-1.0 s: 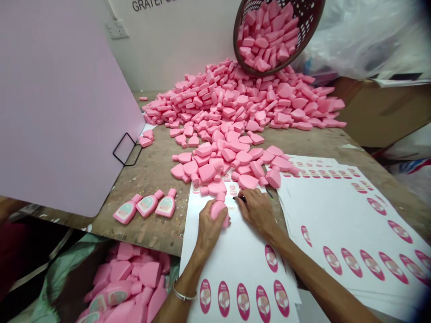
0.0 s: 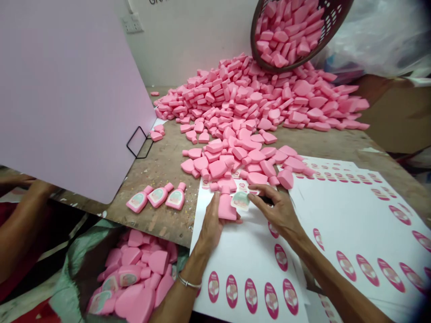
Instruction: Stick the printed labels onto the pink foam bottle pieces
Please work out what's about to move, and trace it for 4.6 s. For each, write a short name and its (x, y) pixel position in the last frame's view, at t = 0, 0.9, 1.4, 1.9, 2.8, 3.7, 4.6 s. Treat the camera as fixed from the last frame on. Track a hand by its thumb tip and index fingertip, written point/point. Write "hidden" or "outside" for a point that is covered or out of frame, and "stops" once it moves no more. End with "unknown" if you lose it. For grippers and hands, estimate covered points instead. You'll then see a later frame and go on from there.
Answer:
black tweezers: (263, 196) (251, 204) (250, 203) (251, 204) (250, 207) (252, 207) (255, 206)
right hand: (250, 194)/(250, 191) (237, 203)/(234, 200) (237, 202)/(233, 199) (239, 203)/(236, 198) (235, 207)/(236, 207) (237, 208)/(242, 215) (238, 208)/(243, 215)

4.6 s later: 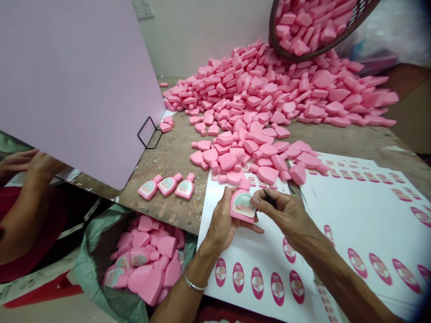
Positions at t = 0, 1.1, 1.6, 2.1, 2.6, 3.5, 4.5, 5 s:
pink foam bottle: (243, 204) (240, 201) (240, 201) (241, 204) (229, 209) (185, 185) stops
pink foam bottle: hidden hidden hidden hidden hidden (233, 210) (229, 197) (256, 191)
black tweezers: (269, 197) (268, 197) (269, 197) (278, 192) (286, 192) (273, 235) hidden hidden
white sheet with pink oval labels: (253, 246) (253, 246) (253, 246) (253, 246) (253, 246) (253, 246) (329, 249) (359, 245)
pink foam bottle: (234, 177) (234, 177) (234, 177) (234, 177) (234, 177) (234, 177) (251, 187) (291, 185)
left hand: (229, 186)/(251, 190) (261, 212)/(248, 191) (259, 210)/(249, 192) (254, 213)/(248, 194) (238, 209)/(237, 204) (234, 200)/(235, 201) (237, 188)/(236, 188) (266, 183)/(260, 186)
right hand: (252, 198)/(255, 205) (251, 197)/(255, 204) (250, 198)/(255, 206) (251, 194)/(264, 176) (273, 187)/(271, 188) (256, 260)/(260, 218) outside unknown

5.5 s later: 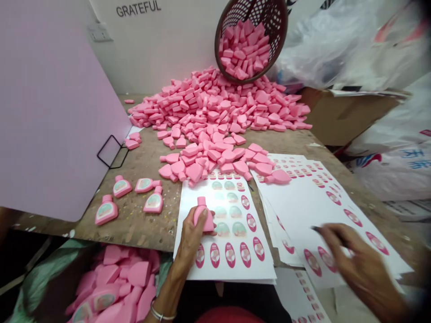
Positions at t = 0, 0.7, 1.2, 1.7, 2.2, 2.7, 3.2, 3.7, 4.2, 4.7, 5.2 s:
pink foam bottle: (203, 218) (212, 235) (212, 235) (208, 232) (206, 233) (203, 232) (207, 250) (169, 222) (166, 222) (158, 219) (158, 219)
pink foam bottle: hidden hidden hidden hidden hidden hidden hidden (195, 174) (191, 177) (192, 195) (218, 228)
black tweezers: (319, 230) (237, 225) (237, 226) (234, 226) (224, 229) (223, 229) (215, 228) (209, 162) (194, 165) (197, 176) (251, 218)
left hand: (207, 210)/(209, 211) (215, 229)/(215, 226) (215, 228)/(215, 225) (194, 221)/(207, 220) (187, 220)/(208, 219) (208, 234)/(207, 223) (207, 255)/(210, 231) (158, 212)/(164, 217) (159, 223)/(165, 223) (185, 210)/(183, 202) (227, 224)/(226, 228)
right hand: (299, 229)/(299, 229) (235, 225)/(235, 229) (230, 228)/(235, 227) (223, 226)/(221, 218) (212, 229)/(209, 223) (212, 229)/(211, 219) (196, 229)/(200, 220) (200, 164)/(208, 163) (187, 167)/(198, 165) (183, 186)/(195, 189) (246, 217)/(247, 218)

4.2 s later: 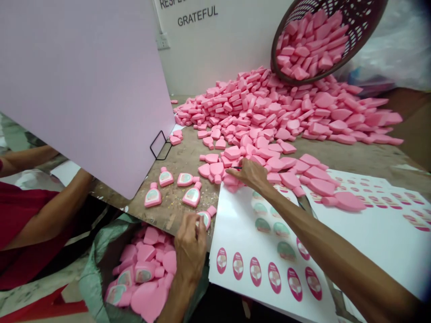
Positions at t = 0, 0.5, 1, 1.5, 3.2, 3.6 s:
pink foam bottle: (204, 220) (197, 215) stops
pink foam bottle: (232, 179) (238, 199) (266, 242) (278, 253) hidden (265, 245)
black tweezers: (236, 168) (244, 180) (306, 242) (314, 255) (302, 253) (296, 254)
left hand: (203, 219)/(207, 221) (232, 213)/(227, 205) (279, 241)/(274, 245) (289, 249)/(284, 247) unknown
right hand: (229, 169)/(240, 168) (228, 187)/(239, 193) (299, 239)/(301, 240) (305, 250)/(304, 250) (283, 248)/(278, 236) (276, 250)/(273, 237)

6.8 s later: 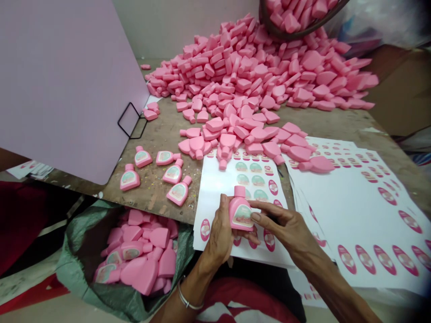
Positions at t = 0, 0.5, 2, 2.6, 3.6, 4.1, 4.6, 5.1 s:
pink foam bottle: (240, 212) hidden (239, 213) (239, 227) (173, 191) stops
pink foam bottle: hidden hidden hidden hidden (258, 208) (237, 199) stops
black tweezers: (269, 215) (270, 215) (286, 199) (257, 196) (276, 194) (260, 190) (259, 191) (266, 198)
right hand: (252, 214)/(247, 204) (253, 212)/(249, 205) (269, 198)/(271, 184) (242, 199)/(245, 187) (265, 188)/(264, 191) (257, 189)/(256, 189) (253, 190)/(258, 192) (249, 193)/(244, 190)

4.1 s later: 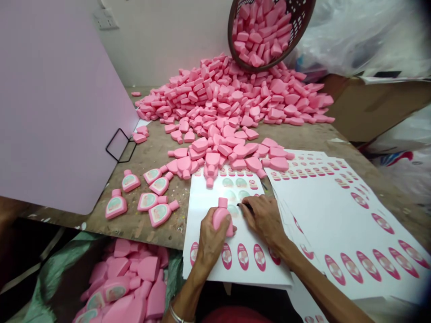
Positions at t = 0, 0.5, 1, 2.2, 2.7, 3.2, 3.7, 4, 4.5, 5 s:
pink foam bottle: (223, 218) (222, 218) (220, 220) (197, 224) (190, 223) (183, 221) (177, 220) stops
black tweezers: (246, 206) (244, 208) (248, 216) (221, 214) (195, 217) (188, 212) (189, 211) stops
left hand: (232, 213)/(228, 214) (229, 212)/(227, 214) (205, 207)/(221, 208) (189, 212)/(203, 210) unknown
right hand: (242, 205)/(242, 205) (238, 207)/(244, 209) (232, 212)/(229, 209) (208, 216)/(205, 214) (190, 221)/(187, 208) (177, 215)/(182, 223) (178, 215)/(184, 218) stops

